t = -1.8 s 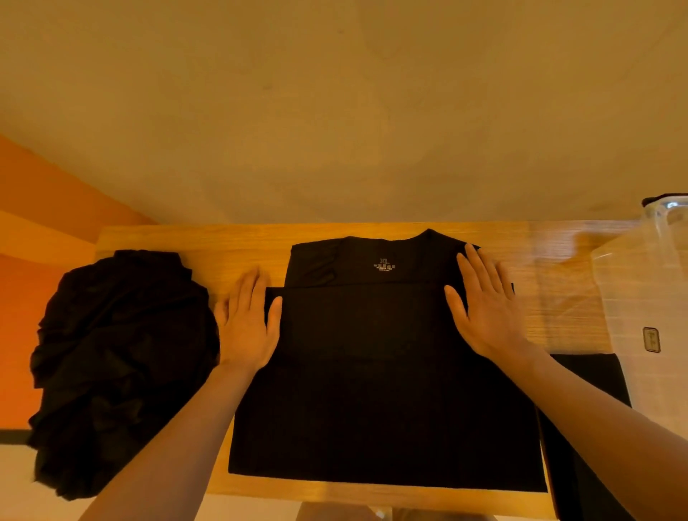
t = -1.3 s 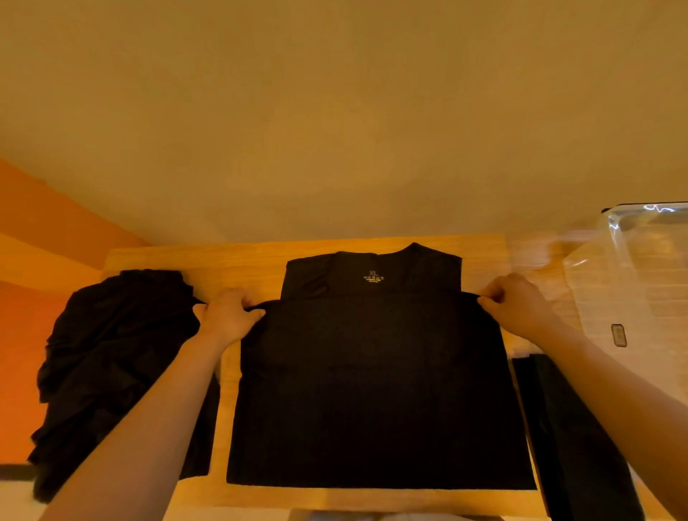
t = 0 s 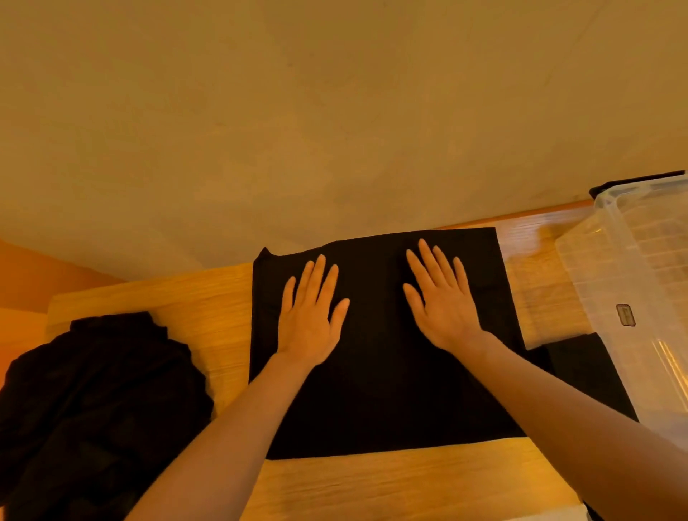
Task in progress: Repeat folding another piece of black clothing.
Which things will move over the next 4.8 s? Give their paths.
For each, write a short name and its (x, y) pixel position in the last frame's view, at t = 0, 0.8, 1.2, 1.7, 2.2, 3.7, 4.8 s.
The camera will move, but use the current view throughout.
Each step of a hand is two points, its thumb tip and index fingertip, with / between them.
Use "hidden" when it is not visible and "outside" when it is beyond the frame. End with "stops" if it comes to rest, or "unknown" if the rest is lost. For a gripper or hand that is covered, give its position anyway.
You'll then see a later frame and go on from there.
black sleeveless top: (382, 346) (382, 346) (382, 346) (382, 346) (377, 367) (384, 418) (374, 339)
left hand: (343, 300)/(330, 266) (334, 313)/(312, 278) (285, 321)/(259, 292) (309, 429)/(281, 393) (298, 506)/(267, 456) outside (209, 343)/(198, 331)
right hand: (408, 285)/(412, 251) (413, 310)/(415, 274) (460, 306)/(465, 269) (467, 386)/(473, 340) (484, 440)/(479, 390) outside/(557, 520) (528, 292)/(520, 288)

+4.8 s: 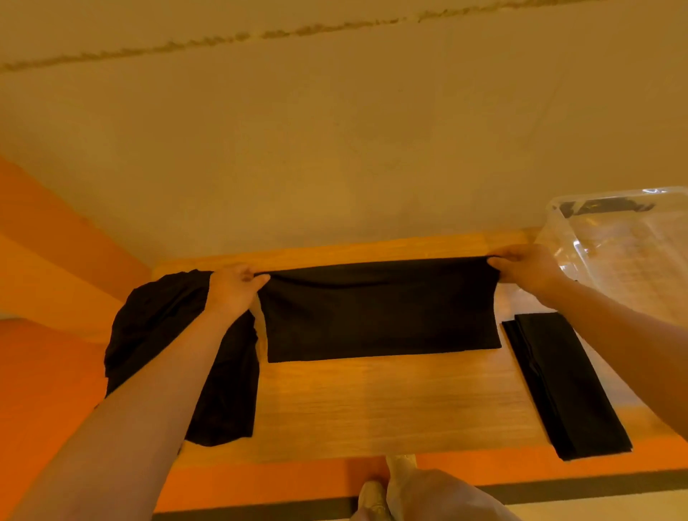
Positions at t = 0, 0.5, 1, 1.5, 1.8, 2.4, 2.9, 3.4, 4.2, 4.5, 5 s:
black sleeveless top: (382, 308) (387, 294) (383, 295) (381, 306) (381, 310) (404, 334) (394, 245) (387, 201) (367, 211) (372, 221) (383, 168)
left hand: (268, 273)/(260, 271) (337, 254)/(333, 258) (384, 308)/(382, 295) (373, 323)/(384, 322) (373, 322)/(390, 322) (376, 296)/(380, 298) (333, 194)/(340, 193) (298, 101)/(311, 108) (293, 128)/(286, 124) (285, 123)/(287, 129) (294, 91)/(300, 78)
right hand: (491, 260)/(486, 258) (429, 252)/(432, 256) (391, 311)/(388, 303) (382, 344)/(381, 323) (395, 331)/(391, 323) (440, 317)/(438, 307) (496, 219)/(495, 211) (508, 105)/(499, 102) (456, 154)/(448, 147) (470, 138)/(463, 134) (470, 68)/(462, 70)

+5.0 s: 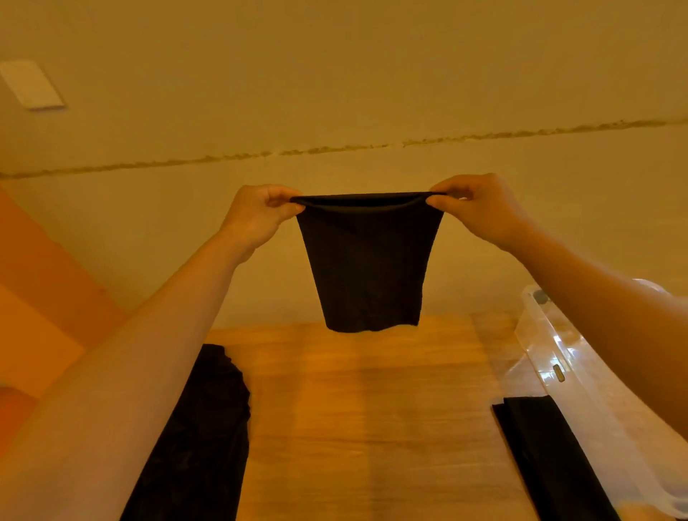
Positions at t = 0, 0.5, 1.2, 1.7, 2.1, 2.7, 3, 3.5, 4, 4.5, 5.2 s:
black sleeveless top: (371, 261) (374, 403) (378, 412) (378, 412) (378, 412) (378, 412) (381, 412) (382, 438) (381, 463) (384, 447) (384, 444)
left hand: (301, 205)/(306, 196) (326, 470)/(336, 468) (360, 471)/(345, 439) (363, 386)/(353, 360) (341, 366)/(328, 342) (342, 433)/(337, 401) outside/(349, 494) outside outside (330, 455)/(330, 451) (368, 503)/(361, 458)
right hand: (433, 194)/(428, 194) (442, 462)/(432, 452) (417, 465)/(430, 428) (373, 383)/(377, 355) (403, 361)/(413, 336) (417, 421)/(416, 390) outside/(427, 481) outside outside (438, 456)/(435, 453) (410, 509)/(416, 464)

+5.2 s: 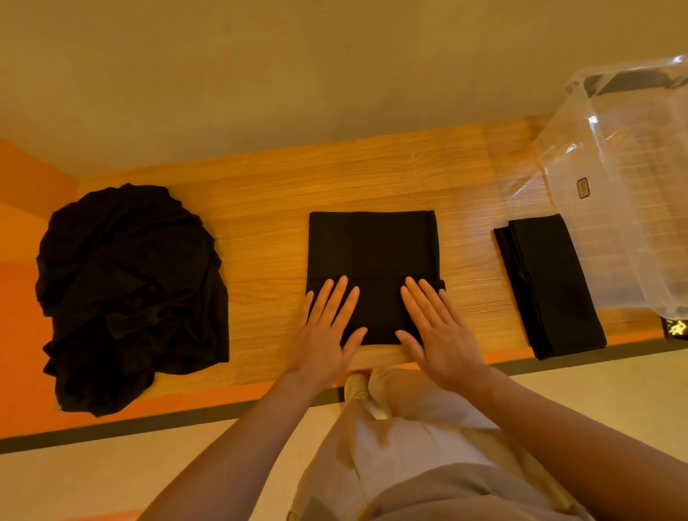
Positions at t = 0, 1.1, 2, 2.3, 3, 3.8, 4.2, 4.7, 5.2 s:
black sleeveless top: (374, 276) (375, 280) (377, 312) (381, 308) (375, 308) (421, 217) (468, 170) (507, 168) (497, 160)
left hand: (360, 328)/(351, 290) (322, 223)/(321, 216) (317, 326)/(317, 310) (369, 319)/(359, 278) (350, 338)/(343, 301) (408, 242)/(398, 222) (454, 194)/(452, 165) (490, 180)/(497, 153) (476, 186)/(476, 165)
right hand: (401, 329)/(408, 290) (412, 220)/(412, 214) (436, 326)/(428, 300) (403, 305)/(414, 265) (402, 323)/(406, 282) (422, 260)/(421, 241) (463, 223)/(469, 196) (495, 199)/(503, 181) (493, 205)/(498, 193)

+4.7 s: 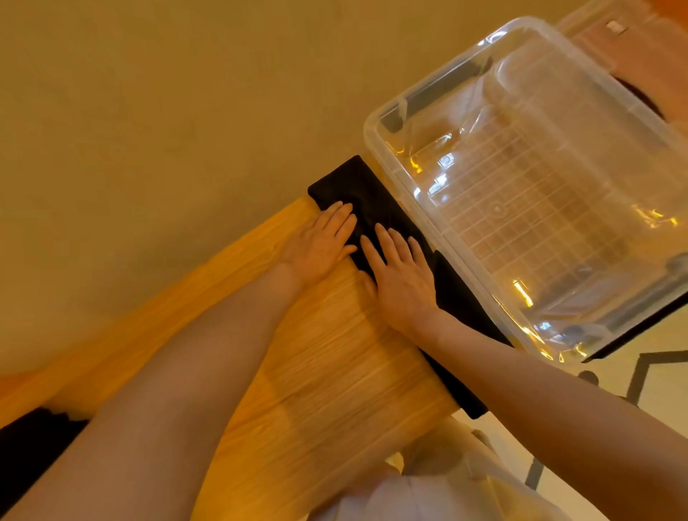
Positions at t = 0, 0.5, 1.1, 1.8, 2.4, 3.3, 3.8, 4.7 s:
black sleeveless top: (370, 215) (341, 212) stops
left hand: (353, 243)/(350, 208) (338, 263)/(333, 233) (211, 412)/(207, 385) outside outside outside outside outside
right hand: (362, 268)/(367, 237) (360, 279)/(366, 253) (260, 383)/(256, 356) outside/(76, 518) outside outside outside outside

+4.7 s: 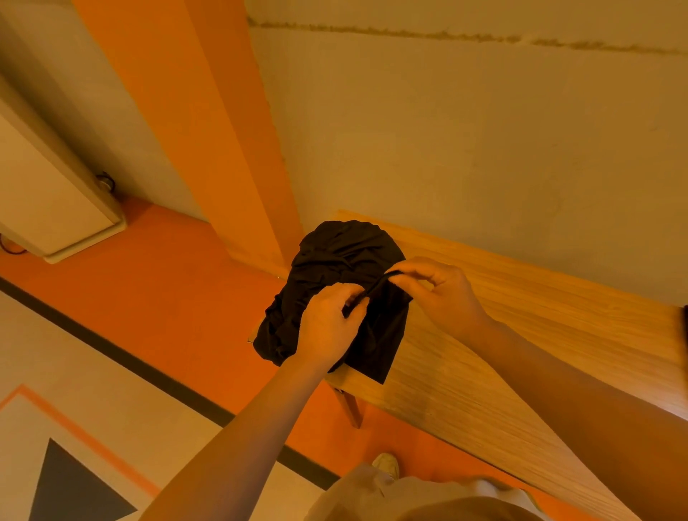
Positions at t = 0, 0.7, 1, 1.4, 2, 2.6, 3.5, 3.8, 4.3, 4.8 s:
black sleeveless top: (360, 295) (377, 290) (371, 305) (359, 300) (369, 300) (379, 295) (520, 249) (568, 199) (680, 114) outside
left hand: (367, 298)/(366, 292) (271, 308)/(272, 301) (295, 293)/(307, 271) (363, 267)/(370, 254) (350, 269)/(363, 261) (371, 262)/(363, 272) (582, 163)/(578, 177) (617, 57)/(609, 73) outside outside
right hand: (394, 277)/(385, 270) (504, 222)/(496, 220) (452, 242)/(445, 239) (370, 296)/(362, 289) (393, 279)/(385, 273) (419, 263)/(409, 260) (581, 199)/(588, 183) outside outside outside

